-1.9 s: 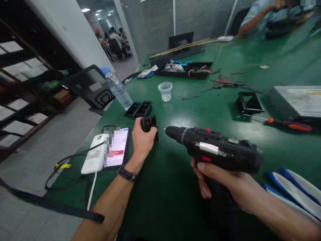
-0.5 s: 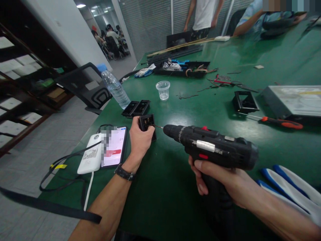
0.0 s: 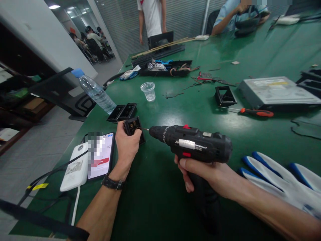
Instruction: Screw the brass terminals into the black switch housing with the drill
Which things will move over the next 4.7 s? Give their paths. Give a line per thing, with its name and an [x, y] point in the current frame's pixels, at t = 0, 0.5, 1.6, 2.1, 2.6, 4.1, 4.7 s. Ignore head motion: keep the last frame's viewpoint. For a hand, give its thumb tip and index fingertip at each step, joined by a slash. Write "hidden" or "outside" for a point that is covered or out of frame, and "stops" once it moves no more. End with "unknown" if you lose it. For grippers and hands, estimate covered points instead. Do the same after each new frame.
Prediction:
black cordless drill: [195, 149] [196, 146] hidden hidden hidden hidden [170, 162]
black switch housing: [133, 128] [129, 128] [127, 131] [135, 133] [147, 128] [152, 115] [141, 123]
left hand: [138, 130]/[133, 125] [133, 128]/[128, 123] [130, 128]/[129, 124] [136, 133]/[135, 127] [148, 130]/[147, 122] [148, 124]/[151, 115] [140, 123]/[143, 118]
right hand: [180, 162]/[178, 170] [182, 158]/[178, 158] unknown

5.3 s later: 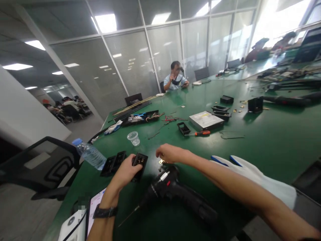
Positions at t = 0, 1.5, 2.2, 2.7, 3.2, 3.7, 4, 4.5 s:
black switch housing: [139, 165] [139, 171] [139, 172] [138, 173] [140, 170] [141, 168] stops
left hand: [142, 165]/[141, 161] [142, 169]/[139, 165] [141, 172]/[141, 169] [141, 171]/[141, 171] [140, 173]/[142, 163] stops
right hand: [157, 158]/[156, 157] [158, 160]/[157, 156] [162, 162]/[161, 158] [155, 163]/[154, 158] [149, 158]/[148, 157] [147, 161]/[144, 159] [145, 162]/[144, 160] [146, 161]/[146, 161]

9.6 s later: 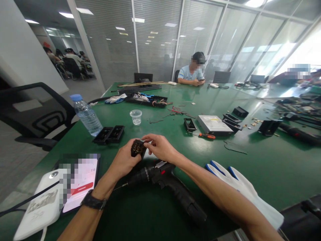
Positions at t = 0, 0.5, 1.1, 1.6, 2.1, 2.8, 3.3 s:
black switch housing: [138, 149] [136, 147] [137, 148] [138, 148] [144, 138] [130, 133] [132, 138]
left hand: [139, 155]/[142, 142] [139, 151]/[140, 141] [140, 154]/[141, 145] [141, 152]/[142, 144] [132, 141]/[125, 131] [125, 136]/[124, 131] [124, 137]/[125, 130]
right hand: [145, 145]/[141, 141] [143, 147]/[139, 141] [141, 149]/[142, 148] [142, 151]/[142, 147] [149, 134]/[148, 132] [143, 140]/[143, 139] [141, 145]/[140, 143]

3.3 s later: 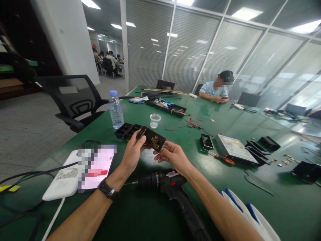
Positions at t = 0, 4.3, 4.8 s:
black switch housing: [151, 139] [143, 145] [148, 145]
left hand: [145, 137]/[146, 131] [148, 146]/[145, 141] [154, 149]/[151, 144]
right hand: [159, 149]/[157, 147] [164, 143]/[162, 144] [161, 144]/[155, 142]

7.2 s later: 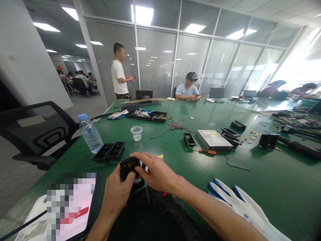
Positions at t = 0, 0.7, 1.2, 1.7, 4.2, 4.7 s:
black cordless drill: [164, 198] [164, 198] [164, 198] [164, 198] [172, 177] [164, 171]
black switch housing: [130, 171] [131, 171] [131, 172] [131, 171] [111, 168] [120, 166]
left hand: [135, 170]/[133, 165] [134, 169]/[133, 167] [133, 169]/[133, 167] [133, 170]/[134, 167] [103, 163]/[116, 159] [124, 163]/[123, 160]
right hand: [138, 170]/[130, 156] [138, 171]/[130, 158] [137, 171]/[130, 158] [138, 171]/[131, 157] [181, 182]/[178, 182] [170, 168]/[161, 166]

